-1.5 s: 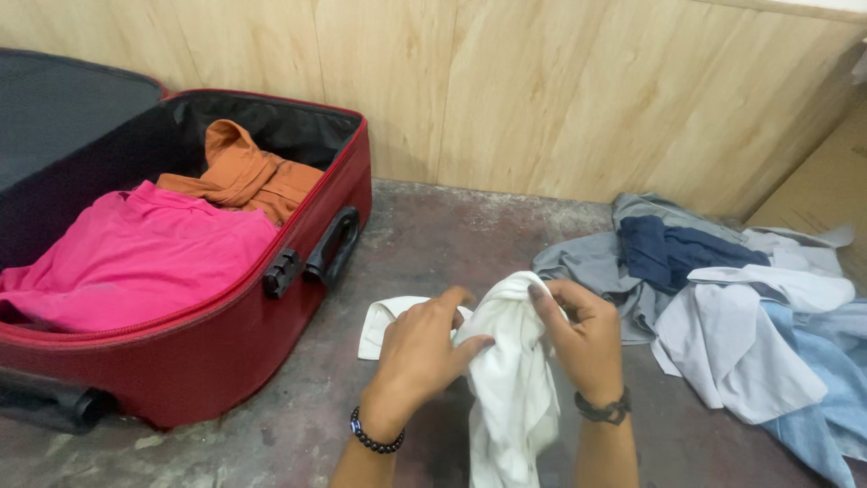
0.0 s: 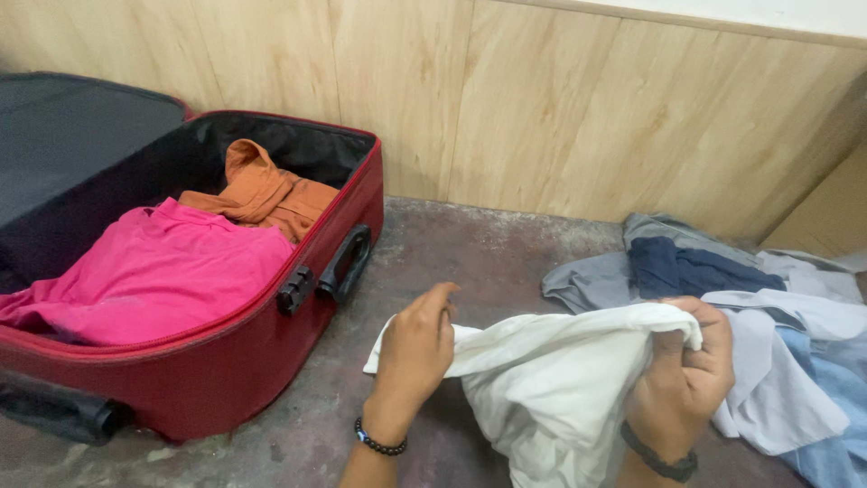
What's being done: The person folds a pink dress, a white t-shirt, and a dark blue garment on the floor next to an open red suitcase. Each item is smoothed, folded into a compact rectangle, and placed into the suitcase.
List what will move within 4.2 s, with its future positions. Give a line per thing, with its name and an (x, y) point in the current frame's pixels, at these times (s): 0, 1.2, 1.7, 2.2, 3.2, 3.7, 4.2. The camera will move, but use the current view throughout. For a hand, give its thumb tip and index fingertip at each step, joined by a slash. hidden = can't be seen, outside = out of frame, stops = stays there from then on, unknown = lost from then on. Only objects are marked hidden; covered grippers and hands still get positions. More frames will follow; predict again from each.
white t-shirt: (555, 386) (583, 402) (545, 324) (596, 189) (601, 224) (528, 278) (571, 193)
left hand: (447, 320)/(456, 289) (492, 295)/(503, 320) (519, 227)/(532, 215) (518, 87)/(522, 72) (551, 108)/(507, 137) (550, 68)/(590, 108) (509, 48)/(469, 49)
right hand: (655, 317)/(655, 310) (712, 310)/(717, 307) (594, 220)/(608, 195) (688, 102)/(724, 69) (804, 79)/(781, 83) (598, 197)/(613, 173) (692, 120)/(677, 127)

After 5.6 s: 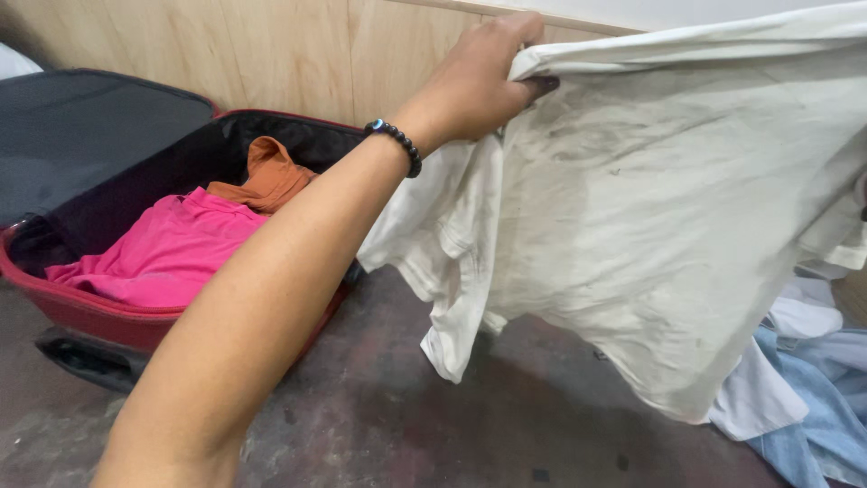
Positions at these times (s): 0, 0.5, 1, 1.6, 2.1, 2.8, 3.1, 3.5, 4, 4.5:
white t-shirt: (637, 203) (609, 310) (615, 146) (547, 356) (539, 360) (533, 354) (531, 352) (498, 328) (483, 339) (464, 355)
left hand: (561, 86)/(537, 61) (487, 245)/(488, 227) (476, 55)/(478, 56) (495, 451)/(487, 425) (466, 401)/(454, 358) (459, 367)/(448, 351) (468, 371)/(458, 337) (415, 321)/(404, 294) (410, 346)/(387, 307) (462, 383)/(452, 337)
right hand: (715, 160)/(735, 125) (712, 265)/(707, 219) (773, 165)/(757, 162) (647, 419)/(645, 401) (467, 377)/(481, 339) (469, 374)/(480, 337) (469, 375)/(475, 335) (416, 338)/(430, 303) (408, 365)/(416, 321) (498, 356)/(518, 323)

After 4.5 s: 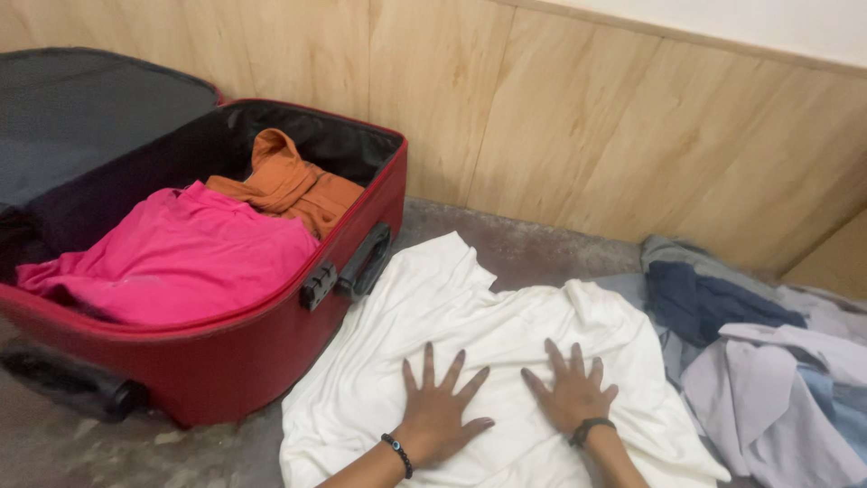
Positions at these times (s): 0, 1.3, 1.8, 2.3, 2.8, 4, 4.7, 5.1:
white t-shirt: (488, 380) (490, 352) (487, 361) (488, 364) (488, 370) (487, 362) (478, 346) (480, 347)
left hand: (488, 415)/(476, 361) (549, 476)/(552, 449) (553, 484)/(556, 481) outside outside outside (524, 365)/(518, 360) (527, 368)/(520, 357)
right hand: (524, 382)/(545, 345) (668, 469)/(661, 429) (696, 454)/(692, 437) (676, 462)/(679, 427) outside/(653, 456) (702, 442)/(686, 424) (659, 352)/(675, 355) (553, 379)/(562, 345)

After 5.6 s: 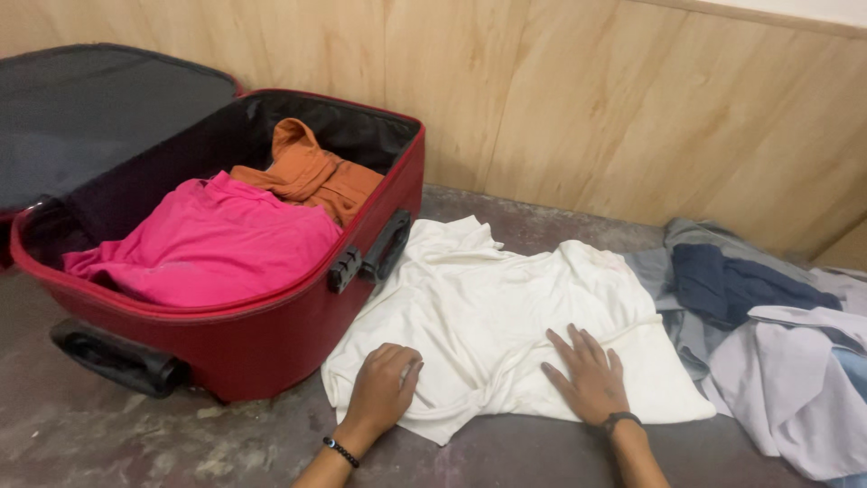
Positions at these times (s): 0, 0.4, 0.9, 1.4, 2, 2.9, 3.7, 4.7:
left hand: (422, 365)/(420, 361) (408, 352)/(409, 350) (382, 340)/(381, 331) (415, 398)/(419, 340) (366, 345)/(372, 324) (422, 322)/(406, 328) (341, 372)/(339, 361) (326, 378)/(317, 362)
right hand: (544, 368)/(551, 332) (453, 377)/(456, 352) (424, 383)/(423, 375) (470, 355)/(469, 342) (440, 382)/(448, 341) (441, 382)/(429, 352) (421, 284)/(429, 290) (426, 314)/(425, 297)

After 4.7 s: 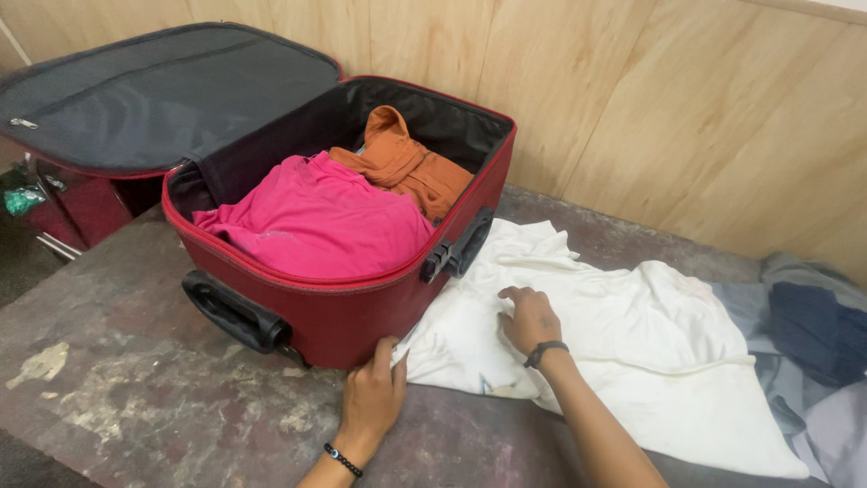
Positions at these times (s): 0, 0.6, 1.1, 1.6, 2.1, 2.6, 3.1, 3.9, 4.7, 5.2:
white t-shirt: (596, 346) (592, 346) (597, 349) (572, 326) (579, 331) (576, 333) (567, 330) (575, 332) (567, 333) (578, 340)
left hand: (403, 359)/(396, 343) (410, 362)/(397, 336) (399, 358)/(387, 337) (530, 414)/(539, 389) (537, 418)/(547, 409) (656, 448)/(661, 434) (645, 445)/(645, 445) (666, 465)/(663, 457) (646, 377)/(651, 363) (630, 450)/(632, 401)
right hand: (499, 313)/(500, 296) (459, 301)/(468, 297) (487, 318)/(485, 290) (673, 400)/(670, 390) (769, 437)/(799, 442) (770, 434)/(794, 445) (749, 427)/(777, 437) (803, 448)/(836, 450) (744, 386)/(764, 360) (669, 407)/(693, 378)

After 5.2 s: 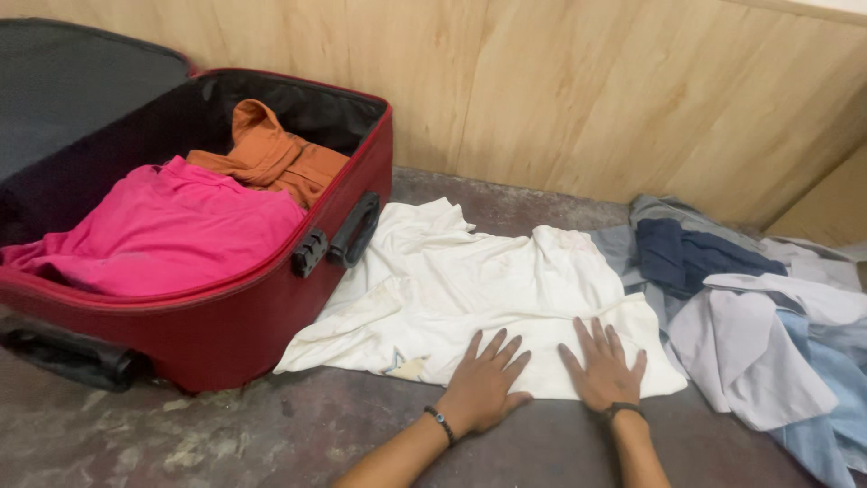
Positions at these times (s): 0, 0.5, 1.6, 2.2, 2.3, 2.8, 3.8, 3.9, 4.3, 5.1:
white t-shirt: (477, 309) (487, 315) (477, 313) (483, 312) (482, 314) (478, 305) (477, 306) (479, 305) (499, 345) (510, 353)
left hand: (530, 399)/(527, 354) (431, 392)/(430, 362) (346, 331)/(345, 301) (357, 331)/(345, 324) (359, 330)/(346, 325) (443, 404)/(429, 349) (523, 396)/(525, 386) (528, 403)/(531, 391) (562, 467)/(562, 458) (336, 362)/(328, 346)
right hand: (562, 351)/(579, 320) (455, 337)/(455, 320) (385, 296)/(386, 295) (369, 316)/(365, 302) (379, 313)/(377, 299) (538, 391)/(537, 342) (676, 402)/(663, 376) (684, 403)/(673, 382) (727, 428)/(720, 417) (347, 442)/(351, 389)

